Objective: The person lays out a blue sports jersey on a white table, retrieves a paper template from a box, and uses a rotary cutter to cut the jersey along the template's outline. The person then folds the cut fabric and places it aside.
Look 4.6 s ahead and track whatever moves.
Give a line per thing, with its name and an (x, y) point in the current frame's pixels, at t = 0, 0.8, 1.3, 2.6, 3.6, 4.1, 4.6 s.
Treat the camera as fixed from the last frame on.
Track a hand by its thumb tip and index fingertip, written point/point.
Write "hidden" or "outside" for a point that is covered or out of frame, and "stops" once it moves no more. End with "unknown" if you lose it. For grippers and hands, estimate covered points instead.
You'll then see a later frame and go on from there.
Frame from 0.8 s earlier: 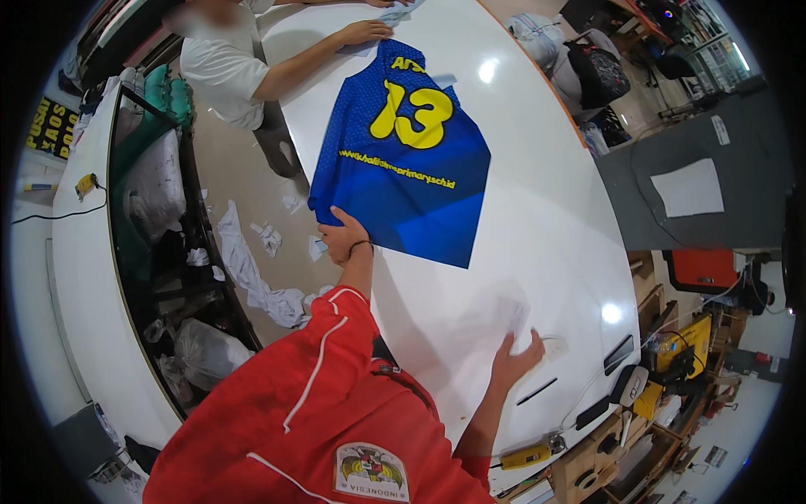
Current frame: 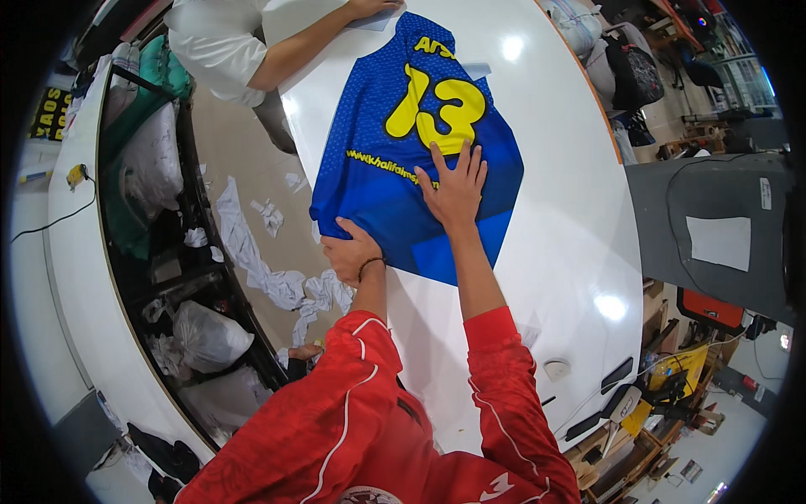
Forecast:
blue jersey with yellow number 13: (416, 154) (416, 154) (419, 155) (412, 151) (412, 201) stops
right hand: (421, 169)/(437, 145) (415, 174)/(440, 142) (412, 177)/(436, 142) (462, 166)/(475, 169) (473, 191)/(474, 165) (441, 191)/(470, 164) (435, 188)/(469, 163)

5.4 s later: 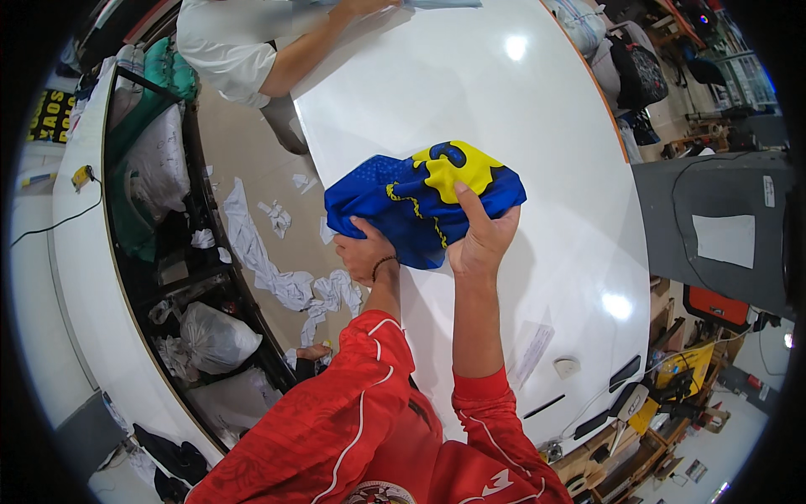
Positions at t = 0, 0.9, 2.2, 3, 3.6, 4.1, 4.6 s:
blue jersey with yellow number 13: (423, 202) outside (534, 52) stops
translucent ruler template: (533, 354) (533, 354) (533, 354) (534, 356) (531, 347) (505, 361) (497, 364)
left hand: (355, 218)/(344, 241) (358, 215)/(343, 241) (358, 192)/(341, 216) (344, 183)/(331, 201) (460, 264)/(456, 243) (492, 348)/(498, 337) (475, 352)/(489, 347)
right hand: (458, 186)/(488, 165) outside (519, 405)/(525, 404) (513, 377)/(529, 374) (516, 367)/(519, 358) (509, 373)/(513, 369) (506, 376)/(509, 369)

